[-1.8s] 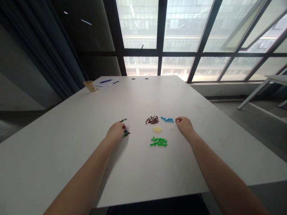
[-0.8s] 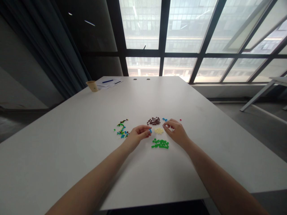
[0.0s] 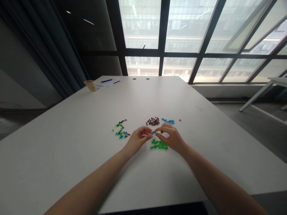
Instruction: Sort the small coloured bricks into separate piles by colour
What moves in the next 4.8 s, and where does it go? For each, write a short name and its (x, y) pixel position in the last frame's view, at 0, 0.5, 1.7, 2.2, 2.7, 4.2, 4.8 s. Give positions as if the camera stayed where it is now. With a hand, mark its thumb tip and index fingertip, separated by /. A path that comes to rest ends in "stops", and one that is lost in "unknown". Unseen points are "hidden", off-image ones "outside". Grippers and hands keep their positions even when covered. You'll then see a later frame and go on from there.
small blue brick: (154, 133) (178, 122) hidden hidden hidden hidden hidden
small clear brick: hidden hidden hidden hidden (152, 136) (162, 133) hidden
left hand: (153, 135)/(152, 132) (123, 136)/(117, 133) (117, 138)/(117, 140) (124, 132)/(125, 133) (153, 137)/(152, 136) (144, 126)/(145, 127) (125, 128)/(128, 128)
right hand: (158, 133)/(155, 132) (178, 123)/(178, 123) (177, 122)/(176, 123) (176, 122)/(176, 123) (169, 124)/(168, 125) (163, 134)/(162, 134) (165, 131)/(164, 132)

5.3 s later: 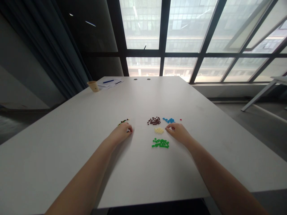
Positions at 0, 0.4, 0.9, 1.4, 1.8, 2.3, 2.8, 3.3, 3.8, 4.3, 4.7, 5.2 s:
small brown brick: (139, 131) (147, 128) (151, 131) (151, 133) (152, 123) (147, 119) hidden hidden hidden hidden hidden hidden
small brown brick: hidden hidden hidden hidden hidden hidden hidden hidden (139, 129) (148, 131) (149, 132) (150, 133)
left hand: (131, 132)/(133, 133) (146, 129)/(146, 128) (150, 132)/(150, 130) (152, 135)/(150, 133) (145, 130)/(144, 128) (141, 127)/(141, 126) (123, 128)/(126, 127) (128, 131)/(129, 132) (139, 129)/(139, 128) (150, 133)/(150, 130) (150, 132)/(149, 130) (148, 135)/(151, 133)
right hand: (167, 128)/(166, 130) (166, 128)/(165, 130) (163, 129)/(162, 130) (155, 133)/(154, 134) (153, 124)/(152, 126) (149, 118)/(148, 120) (166, 123)/(164, 123) (171, 125)/(169, 125) (170, 125)/(168, 126) (165, 130)/(163, 131) stops

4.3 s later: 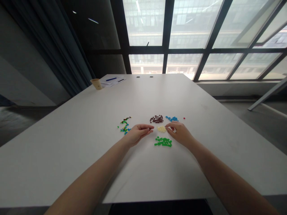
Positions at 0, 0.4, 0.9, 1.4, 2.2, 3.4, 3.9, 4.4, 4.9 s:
small brown brick: (150, 129) (151, 130) (152, 131) (152, 132) (154, 133) (162, 119) hidden hidden hidden
left hand: (152, 131)/(153, 128) (152, 130)/(152, 128) (150, 133)/(153, 131) (152, 131)/(152, 131) (154, 134)/(155, 131) (139, 123)/(140, 123) (125, 123)/(129, 122) (130, 129)/(131, 129) (149, 128)/(148, 126)
right hand: (168, 128)/(165, 130) (167, 129)/(165, 130) (167, 129)/(165, 130) (167, 129)/(164, 130) (166, 129)/(163, 129) (164, 119)/(162, 121) (168, 121)/(163, 120) (174, 121)/(171, 120) (173, 121)/(170, 121)

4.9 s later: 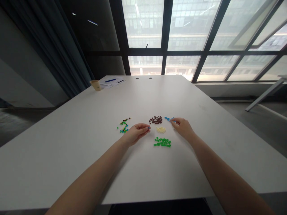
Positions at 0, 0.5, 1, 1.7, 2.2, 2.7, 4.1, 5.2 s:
small blue brick: (149, 127) (151, 129) (162, 125) (174, 122) hidden hidden hidden hidden
left hand: (149, 129)/(148, 127) (151, 131)/(150, 128) (154, 136)/(154, 130) (153, 133)/(152, 129) (149, 127)/(149, 126) (129, 131)/(132, 130) (154, 134)/(152, 132) (155, 135)/(155, 130)
right hand: (172, 122)/(169, 122) (168, 124)/(165, 124) (156, 136)/(153, 136) (175, 122)/(174, 123) (175, 123)/(173, 123) (176, 124)/(171, 123) (169, 124)/(164, 124) (156, 135)/(154, 136)

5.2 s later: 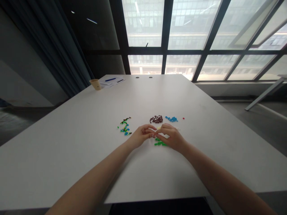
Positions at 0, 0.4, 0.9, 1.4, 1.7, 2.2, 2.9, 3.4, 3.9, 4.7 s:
small clear brick: (155, 133) (169, 127) hidden hidden hidden hidden hidden hidden hidden hidden
small brown brick: hidden hidden hidden hidden hidden (148, 126) (152, 129) (154, 131) (160, 126) (154, 117)
left hand: (156, 135)/(156, 130) (149, 125)/(150, 125) (133, 126)/(135, 126) (130, 134)/(132, 134) (133, 127)/(136, 128) (147, 128)/(152, 124) (151, 132)/(153, 126) (153, 134)/(155, 126) (146, 129)/(148, 126) (128, 129)/(131, 129)
right hand: (157, 135)/(155, 135) (169, 126)/(169, 127) (172, 122)/(170, 123) (171, 123)/(171, 125) (171, 123)/(171, 125) (170, 124)/(169, 126) (169, 124)/(168, 127) (159, 133)/(157, 132) (162, 126)/(160, 127) (155, 116)/(154, 117)

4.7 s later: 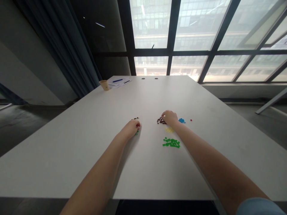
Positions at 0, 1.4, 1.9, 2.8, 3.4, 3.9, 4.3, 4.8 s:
small blue brick: hidden hidden (153, 124) (166, 127) (187, 121) (185, 121) hidden hidden
left hand: (138, 128)/(140, 128) (139, 128)/(142, 126) (154, 126)/(153, 121) (161, 126)/(160, 127) (137, 138)/(136, 134) (137, 133)/(136, 134) (137, 134)/(137, 134) (138, 129)/(139, 130)
right hand: (163, 116)/(162, 117) (164, 120)/(161, 119) (172, 124)/(168, 122) (169, 127)/(167, 125) (188, 122)/(188, 121) (191, 121)/(187, 120) stops

